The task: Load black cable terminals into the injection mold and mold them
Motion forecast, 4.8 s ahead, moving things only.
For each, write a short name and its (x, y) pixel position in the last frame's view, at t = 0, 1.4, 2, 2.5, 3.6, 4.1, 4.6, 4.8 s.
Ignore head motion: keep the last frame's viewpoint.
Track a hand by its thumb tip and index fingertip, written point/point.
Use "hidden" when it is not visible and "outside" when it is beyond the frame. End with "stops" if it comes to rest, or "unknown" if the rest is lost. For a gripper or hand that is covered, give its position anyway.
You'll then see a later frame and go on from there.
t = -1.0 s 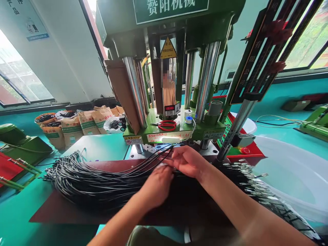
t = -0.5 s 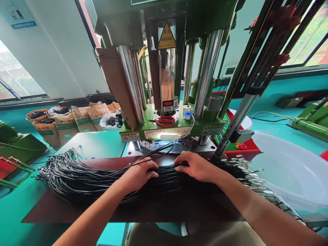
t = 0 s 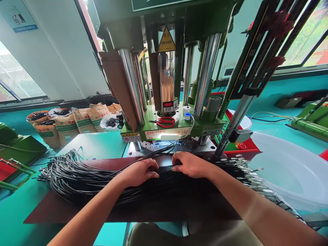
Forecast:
small bunch of black cables with metal terminals: hidden hidden hidden (159, 163) (187, 167) (219, 194) (203, 187) (204, 186)
left hand: (158, 174)/(158, 171) (149, 180)/(153, 174) (146, 177)/(152, 174) (146, 169)/(147, 167) (158, 178)/(157, 175) (243, 199)/(238, 207) (215, 190)/(212, 191) (217, 188)/(216, 191)
right hand: (173, 169)/(174, 167) (171, 171)/(170, 167) (171, 172)/(170, 167) (176, 174)/(181, 172) (246, 158)/(243, 162) (216, 170)/(202, 167) (194, 171)/(189, 166) (196, 174)/(188, 164)

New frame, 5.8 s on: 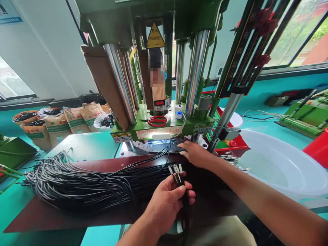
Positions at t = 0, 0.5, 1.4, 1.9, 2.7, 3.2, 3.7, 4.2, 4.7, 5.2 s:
slotted metal fixture bar: (183, 146) (188, 154) (195, 177) (194, 178) (197, 183) (195, 184) (199, 185) (198, 184) (197, 185) (200, 184)
small bunch of black cables with metal terminals: (181, 188) (179, 193) (190, 202) (188, 201) (190, 204) (189, 206) (189, 206) (189, 206) (189, 207) (189, 209)
left hand: (188, 186)/(185, 174) (187, 183)/(184, 187) (207, 196)/(200, 203) (205, 196)/(200, 203) (201, 193)/(200, 203) (200, 194)/(198, 204) (195, 191)/(192, 186) (199, 189)/(196, 197) (200, 191)/(195, 199) (181, 174)/(183, 176)
right hand: (180, 151)/(177, 147) (200, 159)/(194, 158) (204, 180)/(193, 174) (201, 182)/(191, 175) (207, 184)/(196, 178) (202, 188)/(192, 180) (210, 187)/(198, 179) (209, 188)/(196, 181) (207, 189)/(194, 182) (211, 188)/(200, 180)

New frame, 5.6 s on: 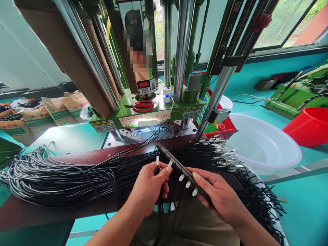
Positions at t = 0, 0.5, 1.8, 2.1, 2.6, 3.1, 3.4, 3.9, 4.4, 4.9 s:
left hand: (173, 165)/(169, 172) (177, 175)/(173, 183) (163, 161)/(161, 167) (160, 204)/(159, 195) (170, 168)/(164, 176) (169, 169)/(166, 179) (170, 168)/(165, 177) (157, 170)/(154, 169) (168, 165)/(163, 168) (166, 166)/(163, 169)

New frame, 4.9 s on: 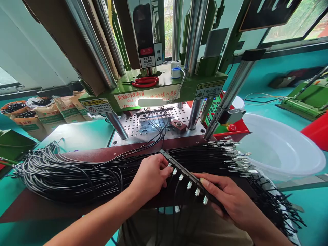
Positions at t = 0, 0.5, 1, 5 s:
slotted metal fixture bar: (190, 176) (190, 174) (191, 140) hidden
slotted metal fixture bar: (155, 111) (155, 111) (155, 111) (146, 135)
small bunch of black cables with metal terminals: (179, 197) (182, 196) (188, 164) (181, 163)
small bunch of black cables with molded ends: (153, 140) (153, 140) (152, 141) (52, 130)
left hand: (173, 167)/(170, 171) (172, 163)/(169, 164) (166, 128)/(165, 130) (43, 122)/(40, 124)
right hand: (200, 179)/(188, 173) (201, 182)/(189, 174) (201, 144)/(200, 144) (164, 127)/(164, 132)

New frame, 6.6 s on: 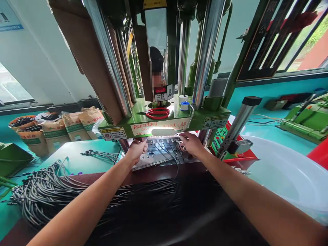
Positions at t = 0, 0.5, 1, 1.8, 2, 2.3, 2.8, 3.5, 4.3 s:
small bunch of black cables with metal terminals: (169, 154) (168, 158) (168, 157) (168, 159) (168, 159) (167, 161) (165, 169) (167, 169) (165, 167)
right hand: (181, 136)/(178, 136) (170, 133)/(171, 128) (173, 140)/(173, 138) (174, 142)/(172, 143) (173, 143)/(171, 142) (165, 143)/(164, 142) (159, 147)/(162, 144) (162, 145)/(164, 139) unknown

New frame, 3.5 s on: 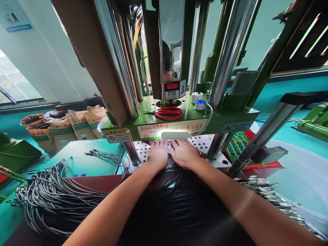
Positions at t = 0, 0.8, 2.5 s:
left hand: (166, 152)/(167, 141) (155, 183)/(167, 166) unknown

